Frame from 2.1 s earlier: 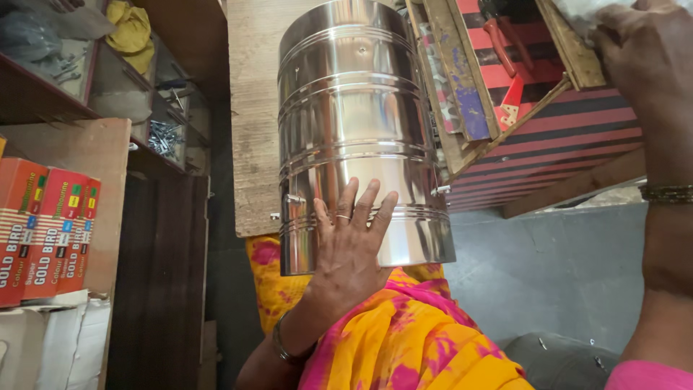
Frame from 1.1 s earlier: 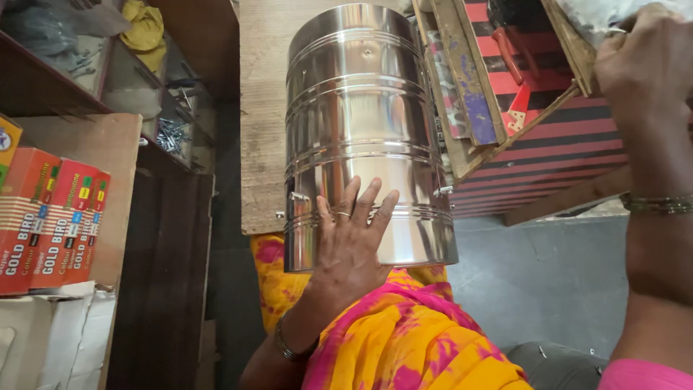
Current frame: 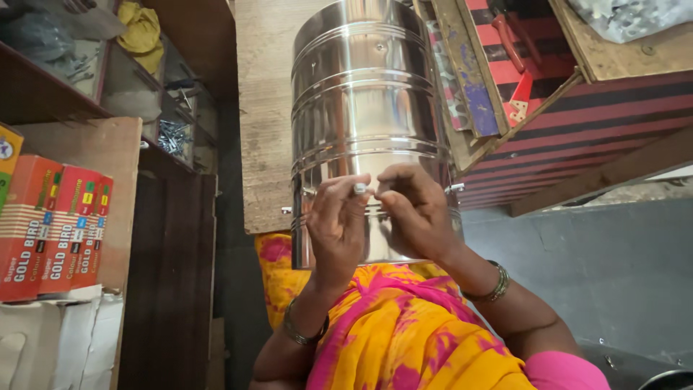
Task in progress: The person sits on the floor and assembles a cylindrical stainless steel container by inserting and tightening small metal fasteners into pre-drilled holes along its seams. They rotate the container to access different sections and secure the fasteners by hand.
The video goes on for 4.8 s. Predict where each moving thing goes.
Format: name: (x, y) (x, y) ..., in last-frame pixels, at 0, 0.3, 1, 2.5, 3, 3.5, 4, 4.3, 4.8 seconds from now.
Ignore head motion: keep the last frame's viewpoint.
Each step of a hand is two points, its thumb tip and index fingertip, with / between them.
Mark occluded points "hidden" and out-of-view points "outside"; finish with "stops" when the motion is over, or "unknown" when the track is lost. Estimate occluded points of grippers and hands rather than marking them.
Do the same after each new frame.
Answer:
small metal bolt fastener: (363, 190) (379, 198) (372, 193) (367, 190) (368, 192) (366, 191) (366, 192) stops
left hand: (364, 192)/(365, 177) (387, 204)/(381, 187) (364, 199)/(365, 189) (363, 198)/(358, 189) (364, 198)/(359, 190) (360, 197)/(355, 189) (361, 197)/(356, 189) (363, 196)/(359, 189) (362, 192)/(365, 201)
right hand: (385, 195)/(384, 177) (395, 189)/(400, 184) (395, 199)/(387, 180) (388, 186)/(378, 182) (385, 195)/(377, 187) (383, 193)/(376, 185) (384, 193)/(378, 185) (386, 194)/(377, 185) (390, 196)/(384, 186)

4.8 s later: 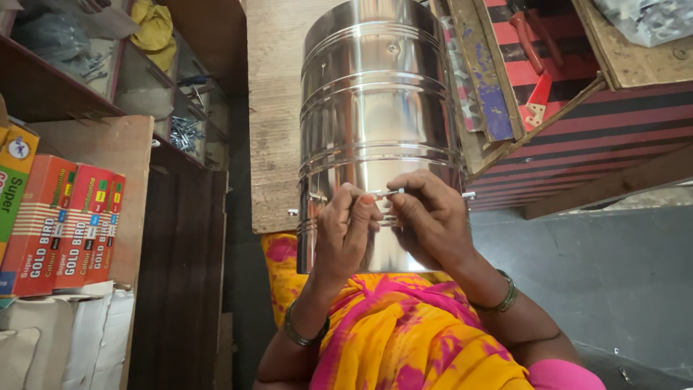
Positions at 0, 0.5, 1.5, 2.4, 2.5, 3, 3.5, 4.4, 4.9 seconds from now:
ribbed stainless steel cylinder: (379, 134) (379, 134) (379, 134) (379, 134) (379, 134) (379, 134) (383, 135) (366, 132) (361, 123)
small metal bolt fastener: (380, 194) (379, 196) (378, 196) (378, 196) (376, 195) (367, 194) (342, 231) (301, 220) (313, 208)
left hand: (370, 195)/(373, 204) (376, 201)/(372, 192) (376, 201)/(369, 197) (372, 201)/(367, 198) (368, 199)/(363, 199) (354, 201)/(353, 199) (334, 238)/(329, 233) (296, 233)/(287, 228) (310, 218)/(298, 213)
right hand: (398, 199)/(393, 190) (401, 198)/(393, 191) (401, 195)/(389, 188) (400, 197)/(388, 185) (401, 197)/(390, 187) (409, 181)/(403, 169) (477, 230)/(473, 224) (450, 227)/(444, 228) (455, 200)/(452, 198)

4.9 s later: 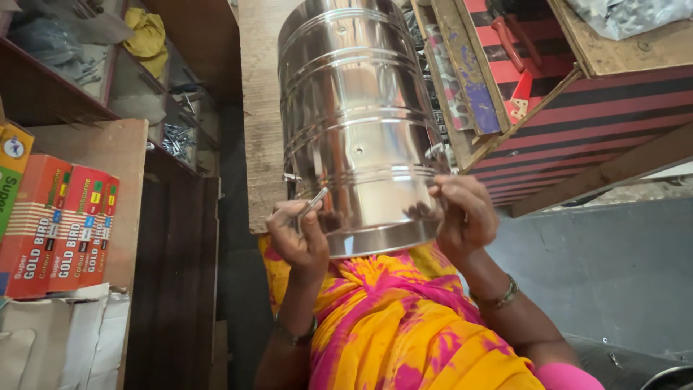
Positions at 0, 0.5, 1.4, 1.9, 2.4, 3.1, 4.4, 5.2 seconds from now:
small metal bolt fastener: (314, 202) (311, 184) (327, 139) stops
left hand: (311, 211)/(299, 207) (304, 191)/(303, 190) (332, 143)/(321, 138) (339, 143)/(326, 137) (334, 144)/(327, 140) (339, 144)/(328, 142) stops
right hand: (452, 188)/(449, 186) (422, 162)/(413, 155) (419, 161)/(410, 154) (433, 163)/(427, 155) (366, 198)/(368, 186) (370, 150)/(355, 144) stops

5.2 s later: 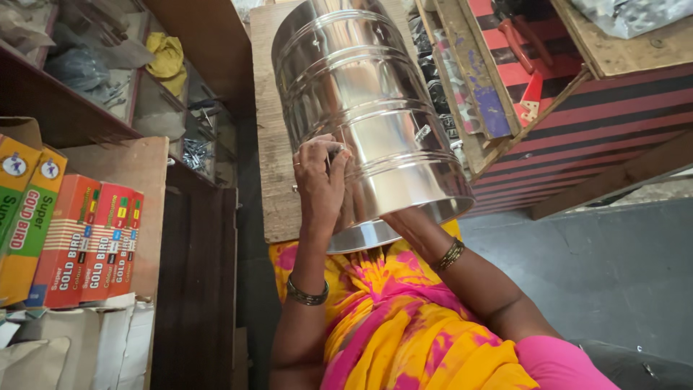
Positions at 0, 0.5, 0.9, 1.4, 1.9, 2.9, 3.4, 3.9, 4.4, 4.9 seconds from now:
right hand: (382, 158)/(363, 150) (382, 157)/(362, 150) (383, 164)/(365, 158) (392, 167)/(373, 159) (379, 163)/(361, 152) (387, 160)/(367, 156) (393, 159)/(372, 154) (392, 161)/(372, 154) (392, 169)/(372, 161) (392, 167)/(375, 160)

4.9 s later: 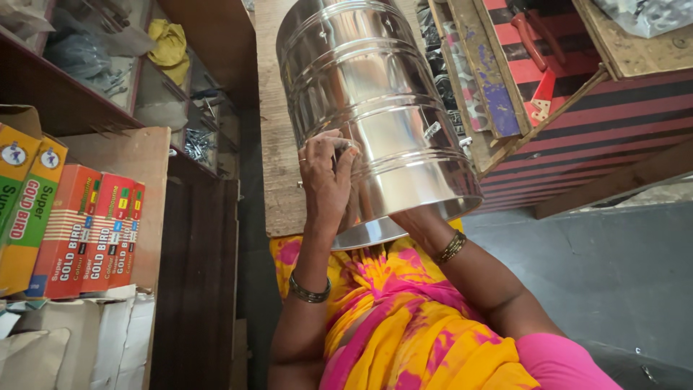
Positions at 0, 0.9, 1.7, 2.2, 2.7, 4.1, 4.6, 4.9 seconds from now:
ribbed stainless steel cylinder: (371, 115) (372, 117) (372, 114) (371, 114) (372, 115) (373, 122) (360, 127) (350, 130)
small metal bolt fastener: (346, 147) (347, 149) (345, 147) (346, 146) (347, 148) (345, 150) (311, 153) (292, 153)
left hand: (354, 150)/(347, 146) (355, 152)/(347, 147) (353, 151)/(347, 145) (354, 151)/(348, 146) (354, 151)/(347, 147) (340, 245)/(334, 242) (298, 233)/(295, 245) (277, 248)/(252, 243)
right hand: (398, 165)/(380, 157) (396, 169)/(378, 161) (400, 167)/(381, 160) (396, 162)/(379, 153) (397, 156)/(377, 144) (455, 211)/(470, 184) (428, 245)/(439, 229) (427, 246)/(418, 232)

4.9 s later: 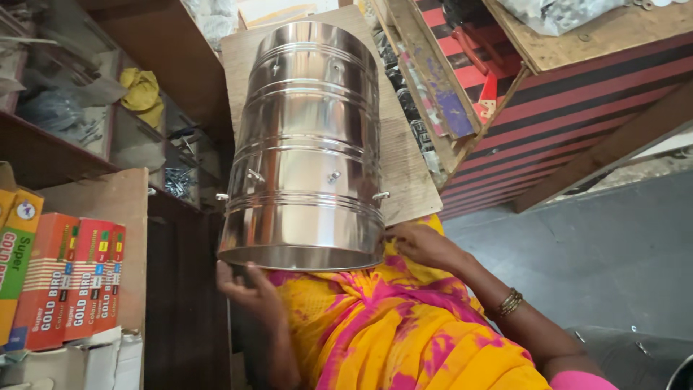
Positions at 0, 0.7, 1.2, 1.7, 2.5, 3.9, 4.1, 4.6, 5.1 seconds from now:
ribbed stainless steel cylinder: (309, 146) (312, 153) (315, 180) (311, 197) (333, 183) (316, 173) (312, 172) (313, 139) (324, 120)
small metal bolt fastener: (254, 174) (255, 174) (246, 183) (237, 196) (261, 120) (255, 99) (249, 98) hidden hidden
left hand: (252, 269)/(227, 268) (344, 236)/(347, 232) (289, 284)/(287, 269) (256, 302)/(257, 287) (202, 156)/(190, 170) (353, 274)/(308, 242) (357, 274)/(307, 243) (296, 215)/(270, 194) (312, 204)/(296, 170)
right hand: (397, 247)/(387, 235) (398, 221)/(393, 213) (417, 169)/(420, 147) (437, 111)/(431, 119) (474, 199)/(465, 213) (431, 127)/(424, 112) (423, 126)/(418, 111) (418, 168)/(419, 155) (399, 190)/(386, 160)

